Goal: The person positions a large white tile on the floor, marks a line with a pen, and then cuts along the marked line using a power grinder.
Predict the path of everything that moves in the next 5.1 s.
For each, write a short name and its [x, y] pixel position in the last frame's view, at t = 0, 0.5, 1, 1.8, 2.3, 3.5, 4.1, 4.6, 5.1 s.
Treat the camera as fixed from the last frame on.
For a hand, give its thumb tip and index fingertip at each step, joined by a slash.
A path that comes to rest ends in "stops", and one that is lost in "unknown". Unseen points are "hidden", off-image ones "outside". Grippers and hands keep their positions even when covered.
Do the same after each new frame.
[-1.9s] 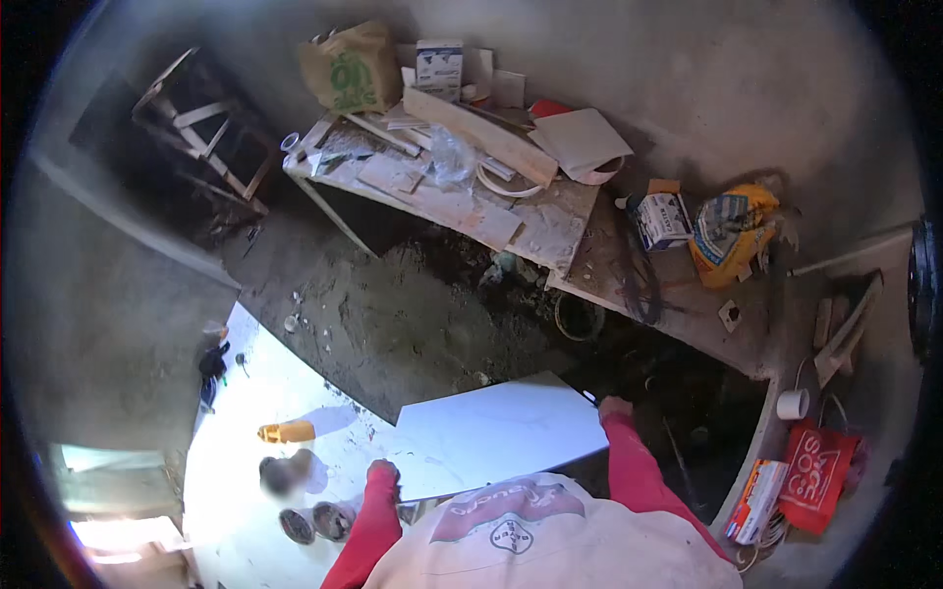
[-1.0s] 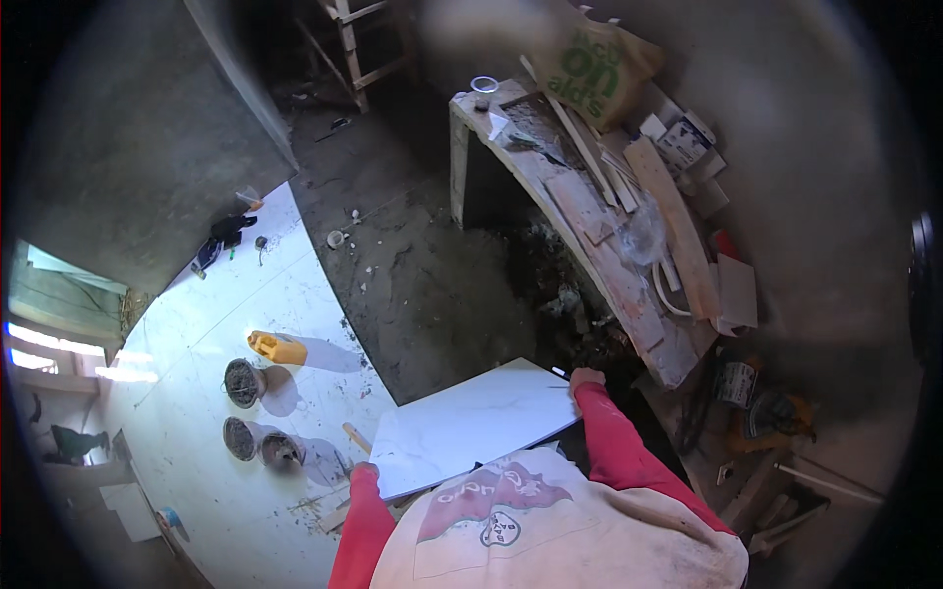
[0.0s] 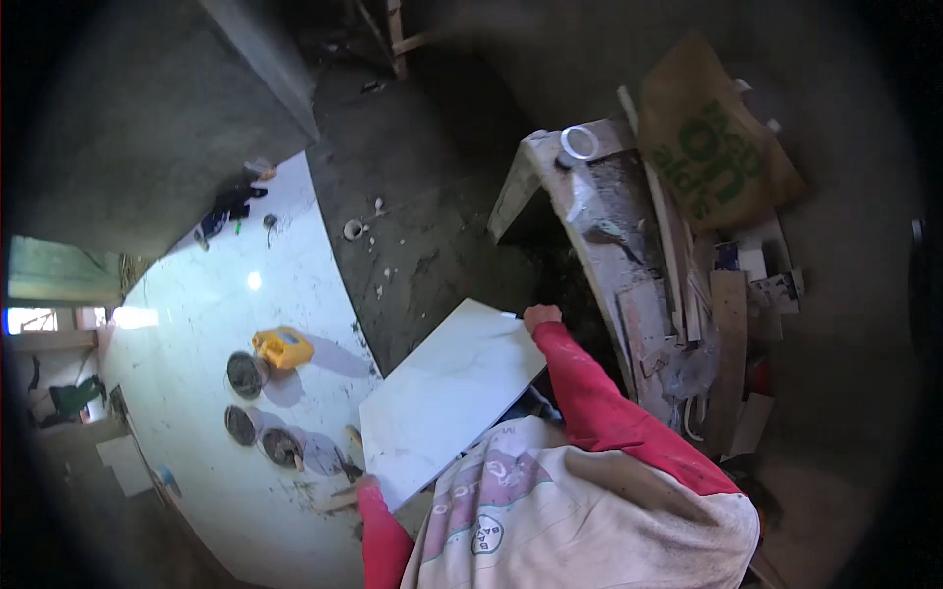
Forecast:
large white square tile: [448, 395] [447, 376] [439, 355] [399, 262] [365, 231] [330, 181] [263, 212] [199, 262] [151, 296]
black marker pen with white cap: [516, 315] [517, 293] [488, 265] [429, 158] [395, 127] hidden hidden [246, 166] [171, 211]
left hand: [372, 474]/[372, 477] [383, 457]/[384, 460] [399, 466]/[395, 468] [383, 367]/[389, 371] [350, 330]/[357, 334] [290, 253]/[296, 257] [222, 292]/[227, 294] [171, 321]/[175, 323] [141, 356]/[145, 357]
right hand: [534, 317]/[535, 320] [524, 298]/[532, 297] [506, 260]/[509, 264] [442, 154]/[445, 154] [408, 123]/[411, 120] [385, 93]/[383, 94] [326, 114]/[318, 114] [250, 170]/[257, 164] [172, 211]/[176, 206]

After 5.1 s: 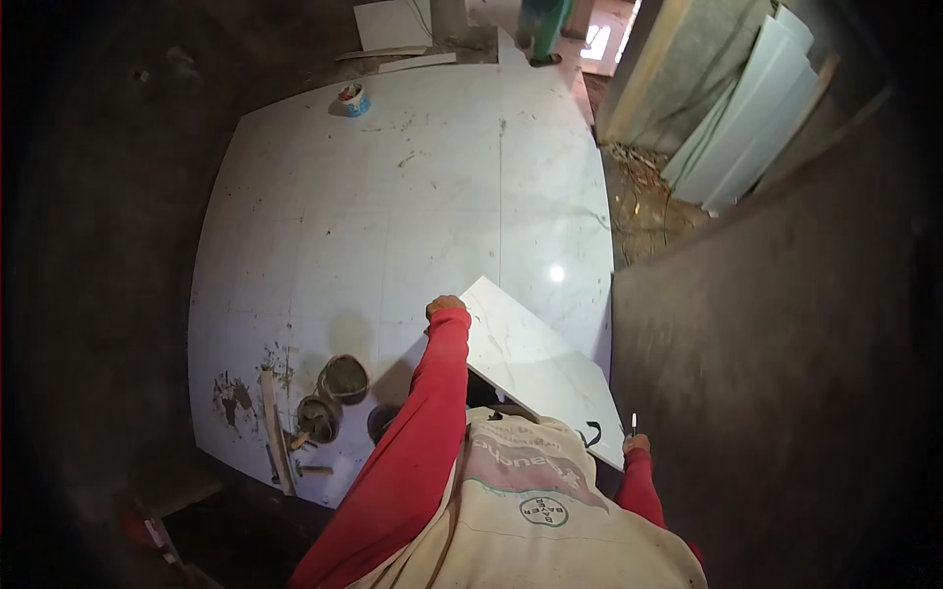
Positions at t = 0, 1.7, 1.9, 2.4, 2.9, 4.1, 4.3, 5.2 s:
large white square tile: [538, 364] [470, 80] [460, 51] [431, 41] [415, 67] [383, 88] [385, 89] [379, 122]
black marker pen with white cap: [634, 427] hidden [538, 25] [478, 3] [451, 19] [415, 75] [410, 77] [438, 65]
left hand: [452, 306]/[449, 311] [403, 81]/[401, 87] [398, 59]/[397, 64] [389, 71]/[392, 76] [396, 94]/[402, 98] [377, 129]/[383, 134] [373, 136]/[380, 141] [368, 165]/[366, 171]
right hand: [628, 437]/[630, 444] [560, 65]/[569, 67] [538, 25]/[547, 28] [477, 3]/[487, 5] [448, 20]/[453, 22] [418, 74]/[416, 74] [412, 77]/[413, 77] [437, 70]/[438, 64]

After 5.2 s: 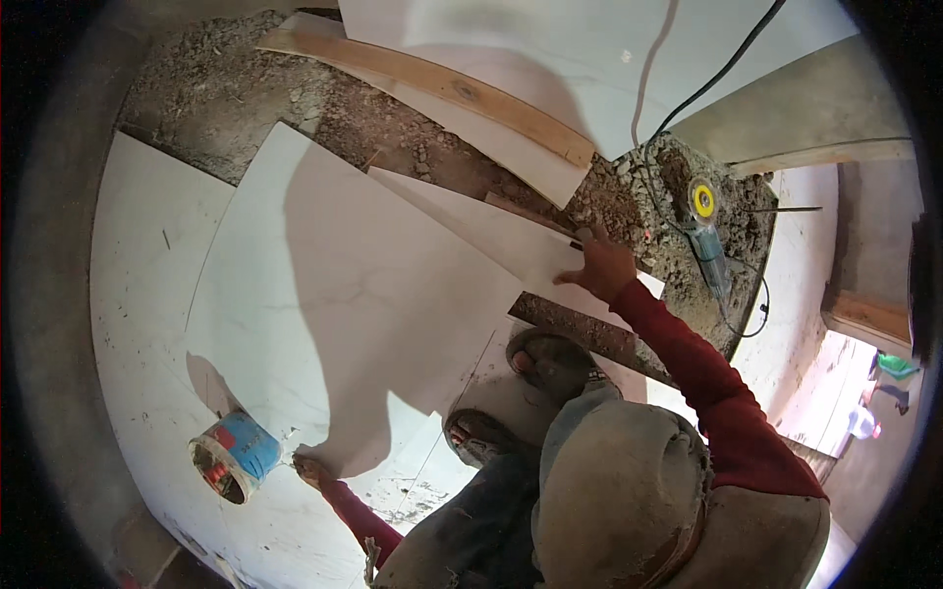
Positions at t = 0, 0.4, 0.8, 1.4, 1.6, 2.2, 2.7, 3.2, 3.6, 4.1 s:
large white square tile: [336, 302] [349, 295] [334, 322] stops
narrow white tile strip: [508, 241] [520, 240] [518, 243] [504, 232] [496, 222] [516, 216] [390, 282] [352, 349] [276, 310] [268, 328]
black marker pen with white cap: [575, 244] [578, 251] [582, 258] [560, 245] [568, 230] [623, 236] [538, 171] [488, 334] [494, 351] [500, 367]
left hand: [303, 454]/[300, 449] [302, 441]/[307, 446] [317, 446]/[305, 440] [521, 295]/[501, 251] [523, 297]/[519, 256] [554, 261]/[536, 236] [315, 255]/[320, 248] [273, 290]/[280, 300] [281, 343]/[302, 346] [286, 402]/[295, 391]
right hand: [561, 271]/[577, 233] [570, 286]/[591, 239] [567, 298]/[579, 237] [552, 288]/[573, 220] [563, 270]/[579, 203] [606, 293]/[628, 220] [525, 197]/[546, 194] [483, 360]/[493, 353] [515, 368]/[496, 348] [517, 384]/[500, 368]

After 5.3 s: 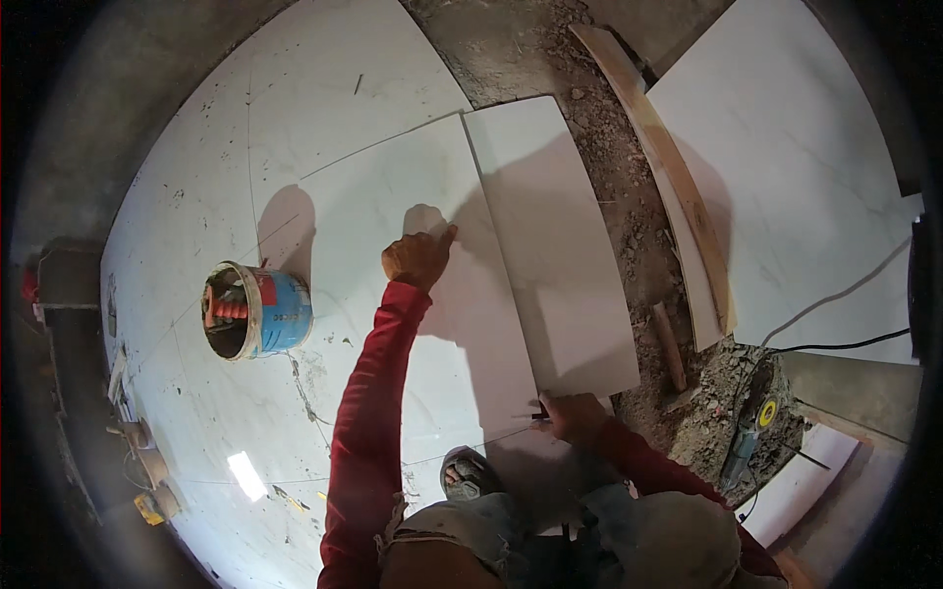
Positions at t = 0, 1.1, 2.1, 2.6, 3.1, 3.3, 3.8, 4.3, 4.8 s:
narrow white tile strip: [469, 272] [469, 257] [478, 300] [474, 327] [485, 325] [496, 333] [485, 317] [467, 277] [467, 266]
black marker pen with white cap: [536, 417] [543, 438] [540, 434] [548, 424] [541, 418] [542, 410] [538, 393] [573, 243] [490, 119]
left hand: [454, 231]/[428, 250] [441, 132]/[430, 121] [425, 122]/[409, 114] unknown
right hand: [534, 428]/[546, 404] [548, 442]/[554, 423] [554, 437]/[556, 421] [555, 431]/[564, 416] [544, 424]/[555, 411] [541, 422]/[555, 405] [526, 414]/[549, 388] [566, 240]/[556, 241] [483, 122]/[482, 119]

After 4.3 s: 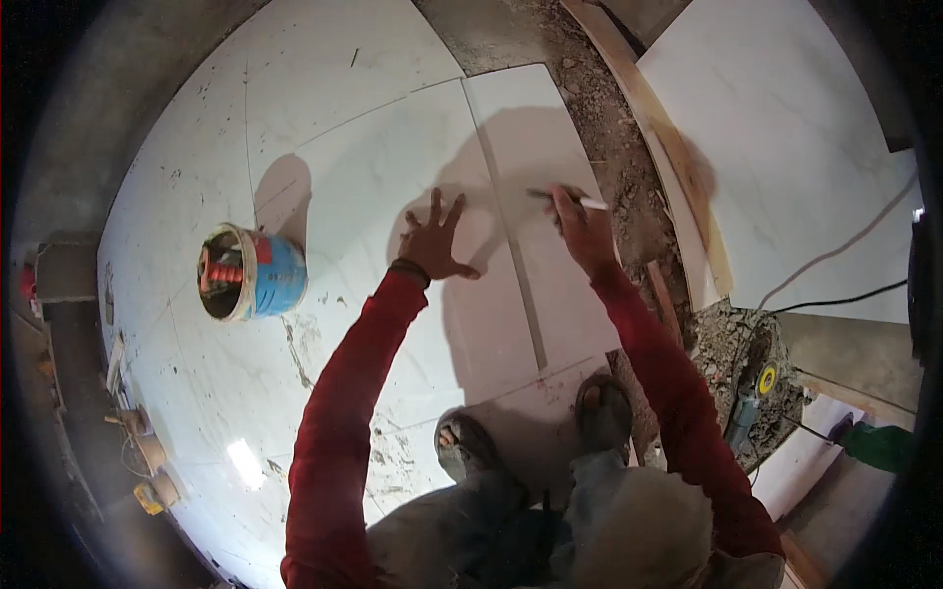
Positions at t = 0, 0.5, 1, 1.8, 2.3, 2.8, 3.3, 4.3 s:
narrow white tile strip: [464, 236] [469, 177] [448, 193] [448, 231] [447, 229] [466, 191] [479, 173] [507, 219]
black marker pen with white cap: [567, 199] [487, 89] [488, 101] [522, 224] [527, 248] [488, 100] [484, 81] [536, 333]
left hand: [473, 277]/[462, 198] [472, 287]/[457, 204] [483, 279]/[464, 197] [481, 273]/[464, 194] [475, 275]/[461, 196] [477, 281]/[463, 201] [475, 282]/[462, 200] [478, 305]/[439, 298]
right hand: [560, 194]/[550, 198] [480, 91]/[479, 89] [485, 112]/[482, 105] [530, 236]/[527, 221] [534, 247]/[534, 241] [477, 101]/[488, 104] [471, 87]/[484, 95] [520, 340]/[534, 333]

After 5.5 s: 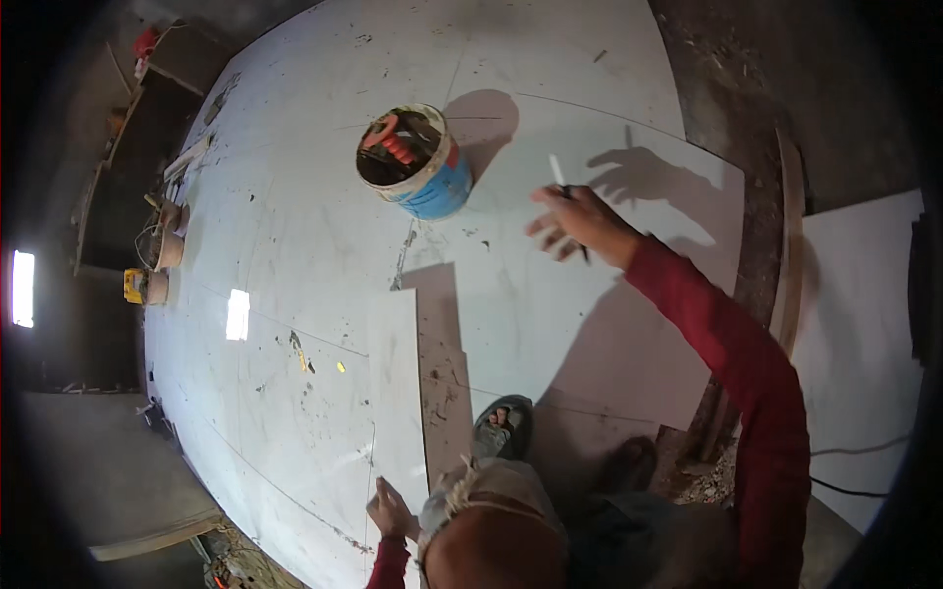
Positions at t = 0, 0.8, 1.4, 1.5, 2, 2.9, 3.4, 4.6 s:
large white square tile: [582, 272] [582, 272] [582, 272] [556, 234] [610, 230] [651, 298] [615, 274] [621, 287]
narrow white tile strip: [395, 427] [362, 403] [328, 458] [328, 458] [328, 458] [328, 458] [328, 458] [356, 391]
black marker pen with white cap: [567, 199] [600, 174] hidden hidden hidden hidden [631, 423] [620, 419]
left hand: [377, 478]/[393, 502] [371, 480]/[369, 487] [476, 393]/[491, 403] [514, 384]/[532, 392] [517, 336]/[517, 338] [500, 182]/[507, 188] [433, 221]/[436, 227] [365, 395]/[331, 383]
right hand: [545, 190]/[538, 202] [594, 183]/[611, 197] [733, 272]/[735, 269] [731, 265]/[733, 263] [743, 274]/[742, 282] [666, 434]/[664, 449] [619, 412]/[606, 424] [605, 420]/[596, 429]

